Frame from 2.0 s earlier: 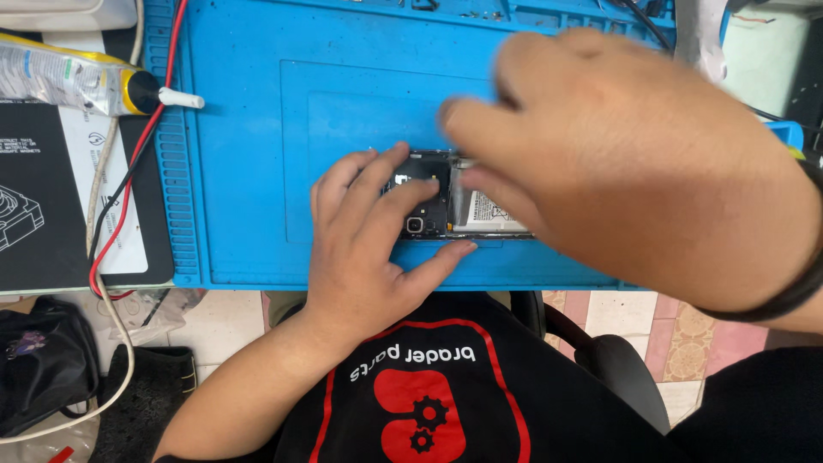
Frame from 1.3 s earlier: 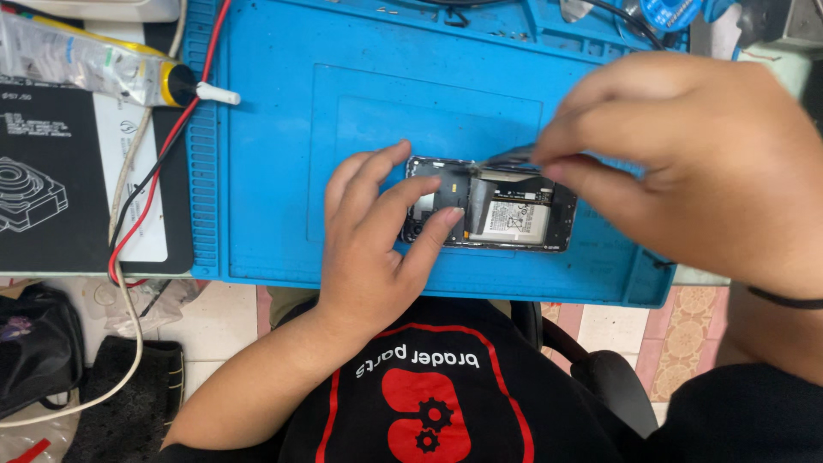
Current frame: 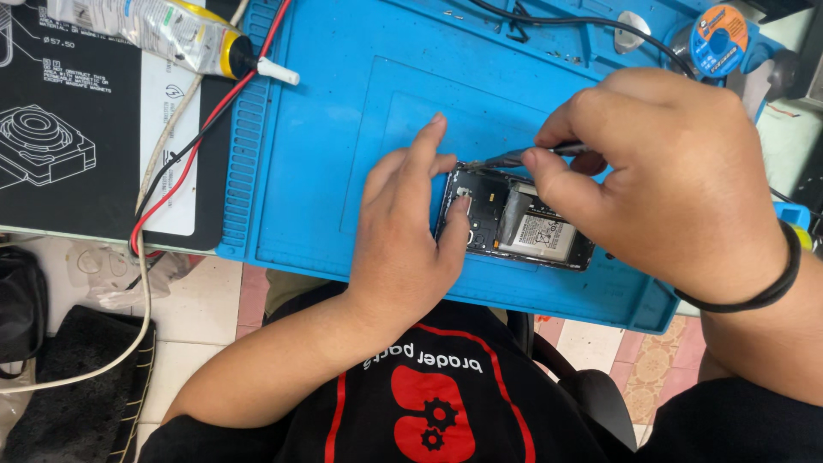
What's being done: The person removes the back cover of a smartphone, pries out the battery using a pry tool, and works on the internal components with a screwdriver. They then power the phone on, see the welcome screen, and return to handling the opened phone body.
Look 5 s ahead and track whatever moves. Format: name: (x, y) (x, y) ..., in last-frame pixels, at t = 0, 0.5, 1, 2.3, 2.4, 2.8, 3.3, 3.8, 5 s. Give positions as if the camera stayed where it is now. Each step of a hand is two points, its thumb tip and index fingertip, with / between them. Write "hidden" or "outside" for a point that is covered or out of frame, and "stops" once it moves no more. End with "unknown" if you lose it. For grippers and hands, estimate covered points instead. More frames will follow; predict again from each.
metal precision screwdriver: (527, 157) (489, 165) (491, 160) hidden hidden hidden hidden (525, 182) hidden
left hand: (460, 204)/(434, 117) (458, 204)/(438, 117) (457, 200)/(437, 115) (453, 205)/(435, 121) (453, 205)/(433, 122) (454, 205)/(432, 121) (446, 199)/(435, 123) stops
right hand: (540, 157)/(559, 146) (511, 171)/(541, 155) (514, 170)/(535, 152) (501, 190)/(523, 166) (502, 194)/(512, 157) (529, 179)/(513, 142) (510, 182)/(509, 147) (536, 190)/(550, 168) (518, 230)/(511, 219)

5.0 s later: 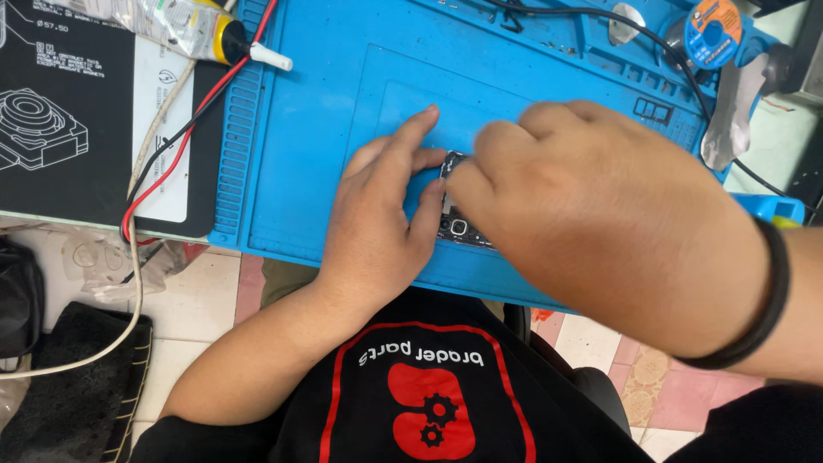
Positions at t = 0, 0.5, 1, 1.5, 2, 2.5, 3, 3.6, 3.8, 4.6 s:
metal precision screwdriver: hidden (464, 187) (468, 182) (520, 195) (547, 215) (541, 241) (507, 258) hidden hidden (496, 257)
left hand: (438, 184)/(432, 106) (433, 187)/(424, 102) (430, 189)/(426, 106) (429, 192)/(427, 109) (434, 200)/(431, 113) (434, 202)/(430, 118) (431, 203)/(431, 122) (431, 206)/(432, 128) (430, 205)/(431, 130) (431, 207)/(435, 136)
right hand: (514, 215)/(506, 201) (504, 210)/(475, 154) (499, 212)/(484, 157) (537, 208)/(541, 180) (554, 220)/(569, 203) (551, 248)/(565, 235) (535, 302)/(555, 284) (551, 292)/(514, 233) (574, 299)/(511, 241) (554, 297)/(527, 254)

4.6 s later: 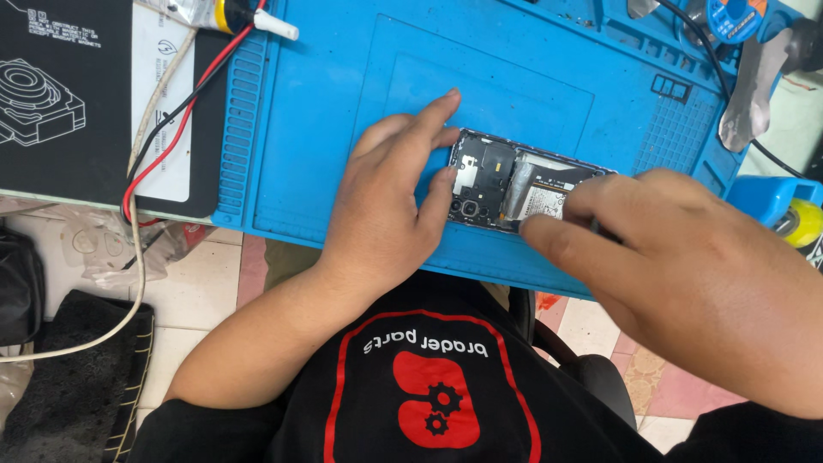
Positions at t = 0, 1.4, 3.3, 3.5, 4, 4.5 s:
metal precision screwdriver: (514, 225) (575, 169) (605, 164) (556, 200) (496, 208) (460, 209)
left hand: (446, 174)/(453, 93) (478, 196)/(479, 169) (214, 97)/(127, 26) (419, 254)/(406, 114) (448, 233)/(418, 98) (444, 221)/(421, 97)
right hand: (575, 266)/(547, 221) (604, 154)/(601, 165) (634, 178)/(638, 156) (589, 220)/(587, 194) (524, 226)/(528, 208) (517, 255)/(485, 217)

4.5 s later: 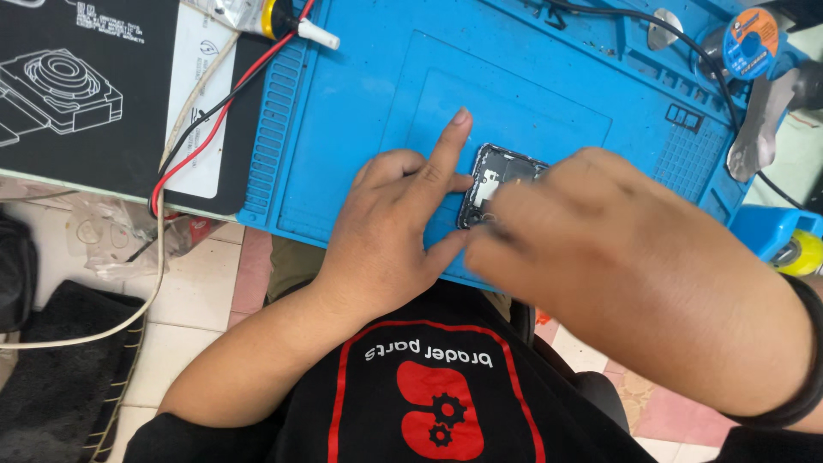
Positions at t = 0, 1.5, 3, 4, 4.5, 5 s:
metal precision screwdriver: (491, 225) (566, 219) (596, 191) (597, 182) (630, 169) (622, 208)
left hand: (467, 236)/(462, 113) (472, 247)/(484, 179) unknown
right hand: (546, 274)/(517, 235) (582, 229)/(592, 204) (619, 195)/(642, 181) (614, 181)/(639, 171) (652, 166)/(675, 162) (642, 202)/(666, 195)

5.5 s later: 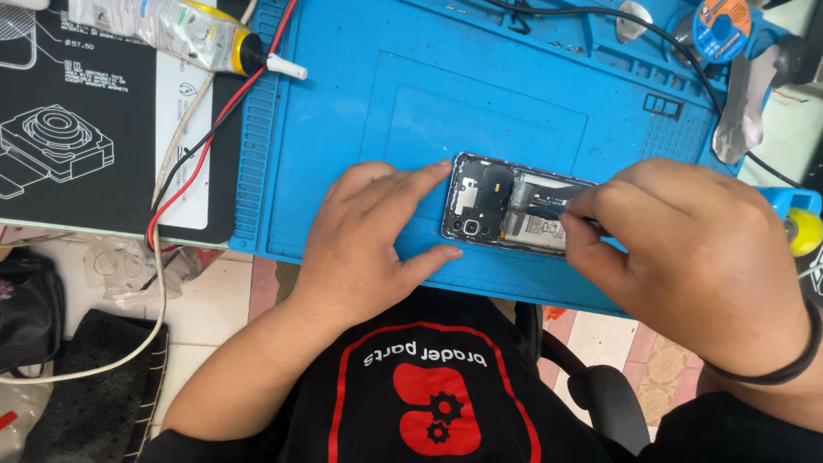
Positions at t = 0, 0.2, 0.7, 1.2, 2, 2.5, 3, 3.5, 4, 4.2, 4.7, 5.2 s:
metal precision screwdriver: (550, 212) (547, 212) (531, 209) (546, 210) (592, 215) (629, 154) (644, 159) (589, 151) stops
black plastic motherboard cover: (478, 199) (478, 199) (478, 199) (478, 199) (478, 199) (478, 199) (478, 199) (478, 199) (478, 199) (478, 199) (489, 183) (491, 182)
left hand: (453, 253)/(444, 161) (454, 254)/(446, 161) (454, 254)/(446, 165) (454, 255)/(445, 166) (484, 241)/(483, 217) unknown
right hand: (580, 218)/(598, 217) (580, 218)/(598, 215) (572, 245)/(548, 204) (583, 234)/(557, 191) (619, 232)/(626, 212) (656, 167)/(665, 161) (663, 176)/(665, 160) (559, 229)/(571, 200) (542, 250)/(527, 221) (565, 243)/(542, 221) (575, 251)/(532, 228) (587, 223)/(486, 217)

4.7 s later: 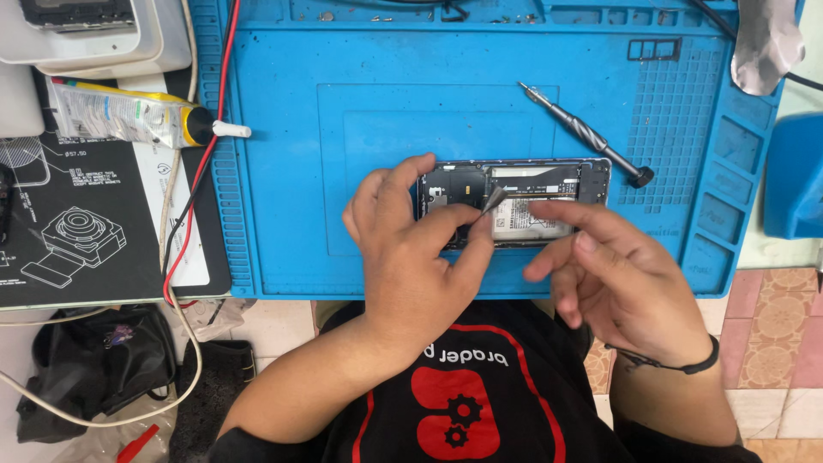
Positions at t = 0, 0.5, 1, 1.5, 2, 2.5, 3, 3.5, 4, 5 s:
black plastic motherboard cover: (457, 193) (459, 191) (464, 184) (462, 178) (459, 175) (411, 194) (393, 193) (395, 188) (381, 179) (326, 178)
left hand: (484, 227)/(475, 216) (476, 230)/(465, 227) (474, 231)/(463, 225) (473, 229)/(465, 220) (458, 228)/(445, 223) (387, 226)/(376, 221) (355, 224)/(345, 215) (381, 214)/(336, 170) (365, 204)/(314, 159) (304, 216)/(298, 212)
right hand: (588, 236)/(540, 216) (595, 203)/(486, 215) (610, 185)/(480, 200) (617, 173)/(486, 189) (613, 175)/(497, 192) (638, 192)/(614, 166) (527, 237)/(571, 151) (512, 240)/(564, 145) (514, 239)/(566, 140) (519, 244)/(572, 142)

